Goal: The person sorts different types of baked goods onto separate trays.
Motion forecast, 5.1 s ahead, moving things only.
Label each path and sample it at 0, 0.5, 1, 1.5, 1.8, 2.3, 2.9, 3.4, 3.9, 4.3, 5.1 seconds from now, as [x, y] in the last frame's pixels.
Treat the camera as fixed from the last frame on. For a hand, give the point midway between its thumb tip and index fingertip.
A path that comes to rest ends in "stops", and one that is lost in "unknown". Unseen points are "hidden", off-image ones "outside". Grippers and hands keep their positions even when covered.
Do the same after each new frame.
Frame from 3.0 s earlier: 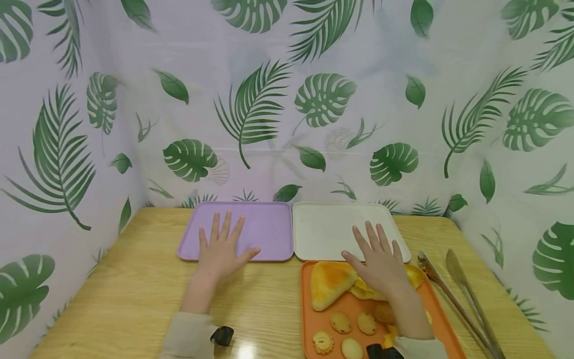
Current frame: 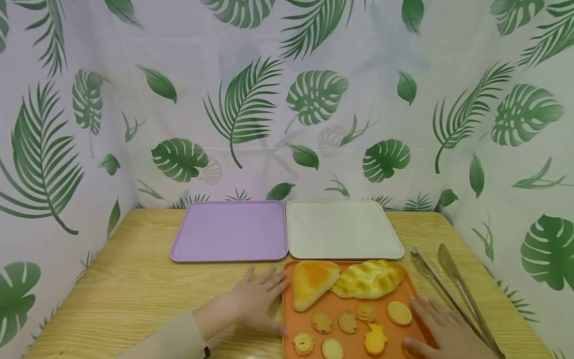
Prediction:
orange tray: [353, 313] [320, 315] [295, 313] [284, 310] stops
metal tongs: [457, 299] [457, 299] [457, 299] [457, 299] [457, 299] [457, 299] [457, 299] [452, 284] [447, 268] [443, 254] [374, 249]
left hand: [300, 292] [269, 296] [244, 295] [233, 293] stops

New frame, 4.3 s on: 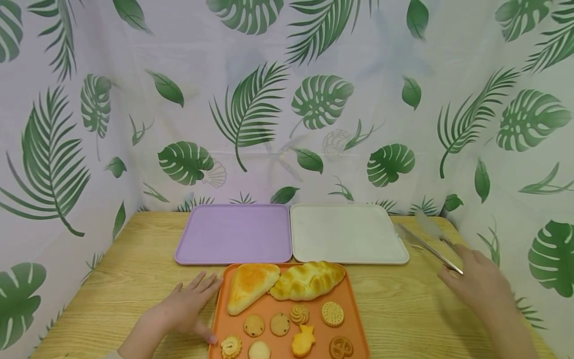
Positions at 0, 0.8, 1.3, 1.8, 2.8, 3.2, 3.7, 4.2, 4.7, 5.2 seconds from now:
metal tongs: [450, 255] [381, 248] [376, 270] [370, 263] [369, 265] [380, 262] [379, 241] [354, 216] [317, 203] [297, 207]
long ridged bread roll: [308, 281] [308, 281] [308, 281] [308, 281] [308, 282] [315, 274] [312, 251] [290, 226] [262, 211] [250, 215]
right hand: [442, 252] [379, 242] [372, 262] [368, 256] [368, 259] [377, 256] [377, 237] [353, 215] [321, 204] [303, 207]

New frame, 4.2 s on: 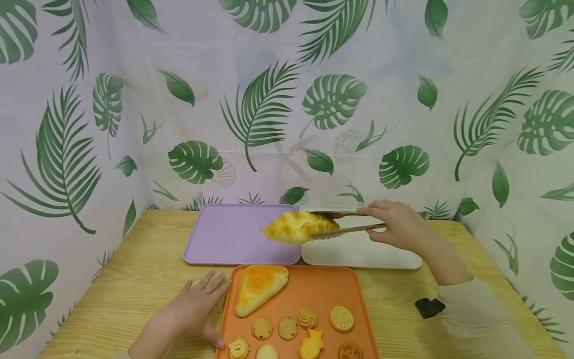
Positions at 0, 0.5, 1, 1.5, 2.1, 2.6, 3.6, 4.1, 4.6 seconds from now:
metal tongs: [368, 220] [329, 206] [307, 209] [309, 212] [322, 214] [328, 238] [313, 262] [313, 263] [322, 255]
long ridged bread roll: [300, 227] [271, 211] [258, 215] [262, 220] stops
triangular bread: [258, 286] [258, 286] [258, 286] [258, 286] [258, 286] [258, 286] [258, 286] [259, 287] [263, 274]
right hand: [364, 218] [331, 206] [312, 208] [314, 209] [324, 212] [329, 234] [317, 256] [316, 257] [323, 251]

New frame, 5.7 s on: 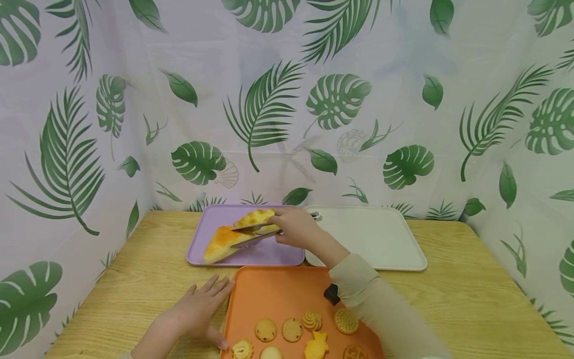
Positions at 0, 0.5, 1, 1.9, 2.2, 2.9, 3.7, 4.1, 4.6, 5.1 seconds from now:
metal tongs: [274, 227] [267, 231] [277, 229] [347, 246] [373, 268] [405, 323] [398, 323] [403, 310] [415, 276] [413, 246]
round patterned biscuit: [346, 320] [346, 320] [346, 320] [346, 320] [346, 320] [346, 320] [347, 318] [352, 303] [363, 267] [369, 239]
right hand: [284, 225] [276, 227] [285, 225] [343, 241] [367, 261] [397, 309] [390, 313] [395, 298] [405, 269] [406, 242]

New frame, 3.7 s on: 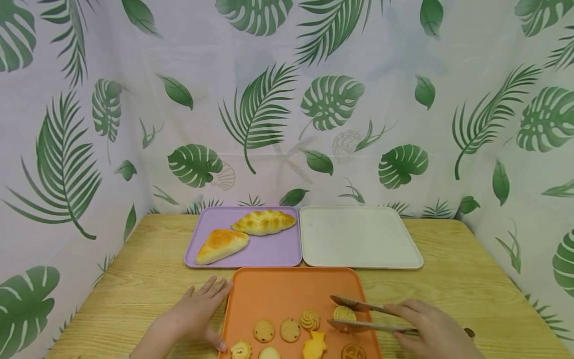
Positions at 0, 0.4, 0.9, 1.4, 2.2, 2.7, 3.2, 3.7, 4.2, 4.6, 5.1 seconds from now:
metal tongs: [395, 321] [400, 308] [410, 273] [409, 245] [411, 223] [411, 221] [415, 225] [409, 251] [388, 283] [369, 300] [361, 300]
round patterned biscuit: [344, 317] [348, 302] [359, 266] [365, 238] [382, 214] stops
right hand: [387, 311] [391, 296] [400, 268] [402, 241] [405, 219] [406, 219] [408, 223] [403, 247] [382, 275] [365, 291] [357, 291]

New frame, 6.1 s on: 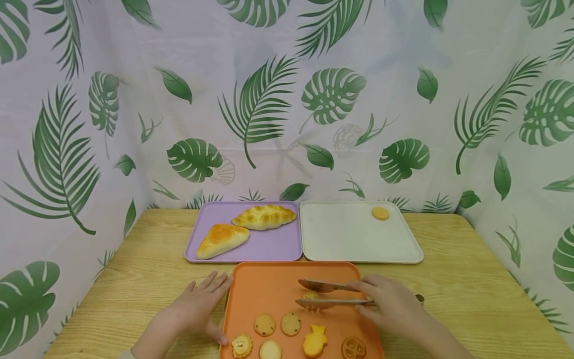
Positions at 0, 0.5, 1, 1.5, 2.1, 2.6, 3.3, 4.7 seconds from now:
metal tongs: [358, 295] [364, 290] [385, 270] [415, 251] [429, 248] [428, 244] [432, 253] [398, 318]
swirl cookie: [310, 298] [318, 291] [338, 265] [371, 240] [394, 238] stops
right hand: [354, 288] [360, 281] [379, 265] [409, 247] [423, 245] [422, 240] [422, 247] [396, 305]

